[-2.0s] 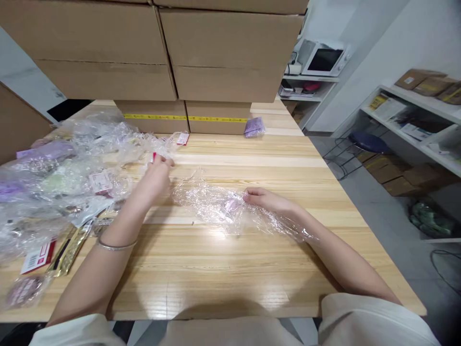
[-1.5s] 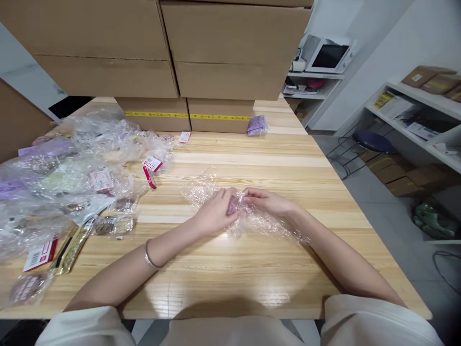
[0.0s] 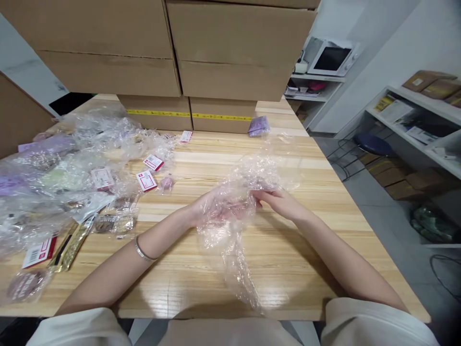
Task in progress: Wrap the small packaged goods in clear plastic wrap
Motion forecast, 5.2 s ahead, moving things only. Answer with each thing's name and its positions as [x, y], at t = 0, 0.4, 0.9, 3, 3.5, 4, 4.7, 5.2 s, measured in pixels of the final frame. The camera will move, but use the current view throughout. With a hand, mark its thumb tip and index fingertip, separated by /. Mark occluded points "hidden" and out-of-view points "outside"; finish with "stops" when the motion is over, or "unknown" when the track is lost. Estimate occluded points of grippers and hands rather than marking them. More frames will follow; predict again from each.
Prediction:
clear plastic wrap sheet: [234, 207] [228, 175] [236, 185] [227, 219] [227, 219] [227, 219] [231, 192] [230, 186]
red and white packets: [153, 164] [153, 164] [153, 164] hidden [238, 210] [247, 213] [240, 216] [240, 216]
right hand: [250, 192]/[255, 200] [264, 173]/[269, 181] [290, 153]/[277, 155] [230, 203]/[233, 183] [249, 187]/[247, 170] [268, 271]/[257, 254] [274, 207]/[270, 204] [264, 194]/[260, 177]

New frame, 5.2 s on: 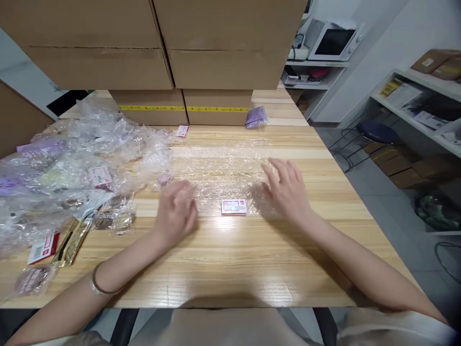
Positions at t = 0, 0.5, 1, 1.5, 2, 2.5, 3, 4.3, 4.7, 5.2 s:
clear plastic wrap sheet: [227, 179] [226, 177] [228, 182] [226, 180] [225, 174] [226, 178] [224, 180] [222, 183] [224, 189] [224, 187]
red and white packets: [233, 207] [233, 207] [233, 207] [236, 204] [232, 189] [236, 192] [236, 188] [237, 183] [236, 189] [234, 187]
left hand: [199, 204]/[202, 185] [217, 215]/[223, 197] [200, 211]/[213, 207] [184, 194]/[185, 198] [192, 193]/[193, 183] [180, 191]/[186, 191] [192, 199]/[197, 185] [191, 187]/[197, 184] [191, 185]/[191, 177] [218, 204]/[207, 187]
right hand: [260, 185]/[256, 168] [248, 218]/[240, 195] [260, 217]/[246, 201] [276, 200]/[268, 200] [270, 184]/[270, 176] [278, 191]/[272, 195] [270, 200]/[262, 185] [269, 190]/[260, 188] [267, 183]/[271, 170] [245, 210]/[235, 189]

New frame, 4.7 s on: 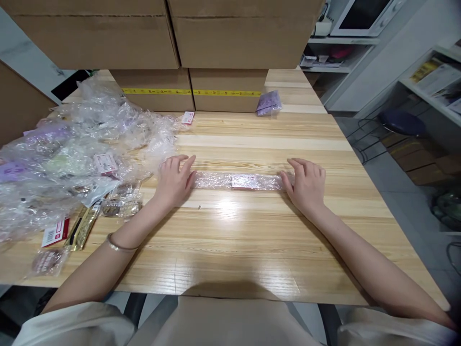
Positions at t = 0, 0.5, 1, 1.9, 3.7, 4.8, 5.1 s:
clear plastic wrap sheet: [232, 181] [232, 179] [267, 179] [242, 181] [266, 106] [265, 98] [265, 98]
red and white packets: [244, 182] [243, 179] [243, 179] [242, 182] [266, 106] [265, 98] [265, 98]
clear plastic wrap sheet: hidden hidden hidden [156, 145] [157, 132] [236, 167] [226, 167]
left hand: [197, 176]/[198, 168] [225, 196]/[214, 178] [267, 205]/[261, 176] [247, 199]/[251, 196] [192, 153]/[173, 131] [218, 167]/[206, 168] [198, 152]/[191, 160]
right hand: [279, 175]/[283, 162] [253, 203]/[244, 181] [260, 207]/[262, 207] [254, 188]/[243, 168] [263, 119]/[270, 101] [255, 150]/[257, 128] [275, 139]/[281, 124]

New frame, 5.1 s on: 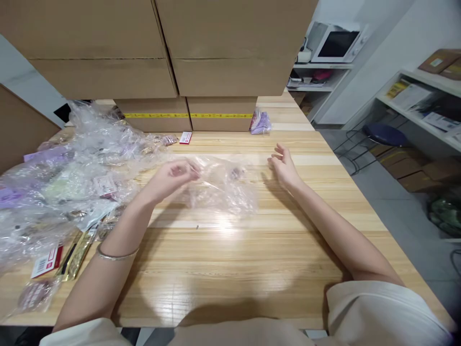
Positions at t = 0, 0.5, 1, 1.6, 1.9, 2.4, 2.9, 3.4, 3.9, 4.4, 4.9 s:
small pink packet: [167, 187] [167, 187] [167, 187] [167, 187] [174, 184] [194, 193] [237, 236] [235, 215] stops
small pink packet: [236, 174] [236, 174] [236, 174] [236, 174] [231, 177] [233, 205] [237, 208] stops
clear plastic wrap sheet: [223, 187] [225, 206] [230, 233] [228, 230] [228, 230] [228, 230] [241, 230] [237, 219] [239, 211] [243, 222] [244, 232]
left hand: [196, 175]/[190, 183] [250, 268]/[248, 258] [235, 232]/[235, 219] [158, 191]/[163, 184] [173, 193]/[179, 183] [197, 195]/[190, 190] [243, 239]/[238, 222] [214, 172]/[206, 136] [193, 172]/[187, 156] [172, 203]/[176, 205] [236, 220]/[238, 205]
right hand: [269, 158]/[274, 143] [288, 143]/[271, 153] [228, 214]/[230, 189] [261, 173]/[256, 164] [236, 180]/[229, 168] [244, 208]/[239, 195] [226, 181]/[228, 172] [267, 146]/[261, 147] [285, 169]/[290, 169] [303, 215]/[296, 221] [248, 202]/[240, 183]

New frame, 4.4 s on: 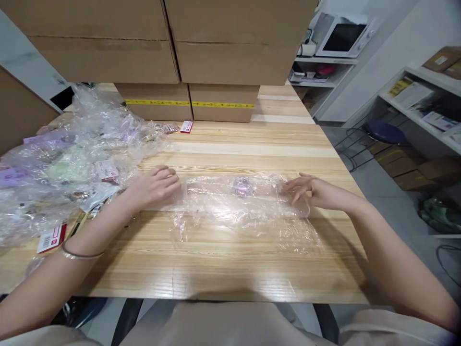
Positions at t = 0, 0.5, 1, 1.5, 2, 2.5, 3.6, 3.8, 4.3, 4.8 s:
small pink packet: [242, 188] [242, 188] [241, 181] [240, 181] [238, 190] [232, 197] stops
small pink packet: [244, 184] [244, 184] [246, 179] [244, 179] [242, 189] [235, 196] stops
clear plastic wrap sheet: [241, 207] [242, 214] [241, 203] [242, 203] [240, 201] [238, 200] [242, 200] [233, 197] [266, 196] [262, 196]
left hand: [173, 187]/[176, 190] [235, 203]/[237, 189] [232, 207]/[228, 183] [230, 191]/[235, 172] [195, 187]/[196, 189] [197, 196]/[201, 192] [180, 214]/[184, 202] [177, 194]/[181, 193] [259, 197]/[264, 197] [250, 209]/[258, 204]
right hand: [299, 202]/[292, 207] [246, 187]/[240, 169] [247, 190]/[246, 165] [247, 191]/[248, 180] [281, 193]/[280, 196] [273, 191]/[270, 182] [253, 224]/[247, 198] [243, 228]/[236, 202] [252, 226]/[242, 213] [276, 196]/[286, 199]

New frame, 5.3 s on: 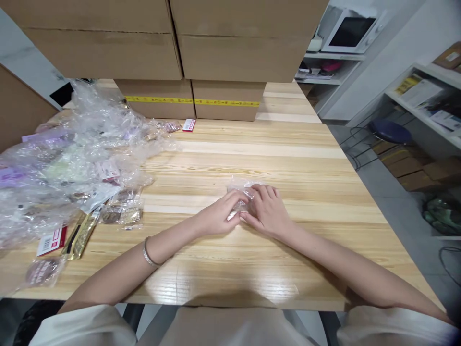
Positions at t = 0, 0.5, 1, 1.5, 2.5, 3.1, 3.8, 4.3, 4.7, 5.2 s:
small pink packet: [242, 199] [245, 186] [266, 115] stops
small pink packet: [243, 198] [246, 186] [266, 115] stops
clear plastic wrap sheet: [243, 195] [243, 185] [266, 115] stops
clear plastic wrap sheet: hidden hidden [145, 134] [143, 143] [237, 140] [235, 227] [250, 227] [250, 227] [250, 227] [244, 216]
small clear packets: hidden hidden hidden hidden [213, 235] [213, 235] [194, 216] [261, 204] [252, 208] [252, 208]
left hand: [240, 213]/[251, 204] [204, 191]/[207, 187] [196, 181]/[200, 178] [157, 158]/[156, 161] [171, 144]/[185, 149] [196, 221]/[202, 200] [198, 224]/[190, 217] [272, 214]/[269, 205] [226, 226]/[243, 213] [195, 238]/[219, 226]
right hand: [239, 214]/[244, 192] [251, 191]/[244, 181] [271, 110]/[273, 110] [253, 162]/[263, 150] [288, 137]/[290, 144] [249, 189]/[246, 169] [239, 198]/[239, 177] [261, 184]/[255, 165] [285, 236]/[265, 211] [271, 213]/[263, 197]

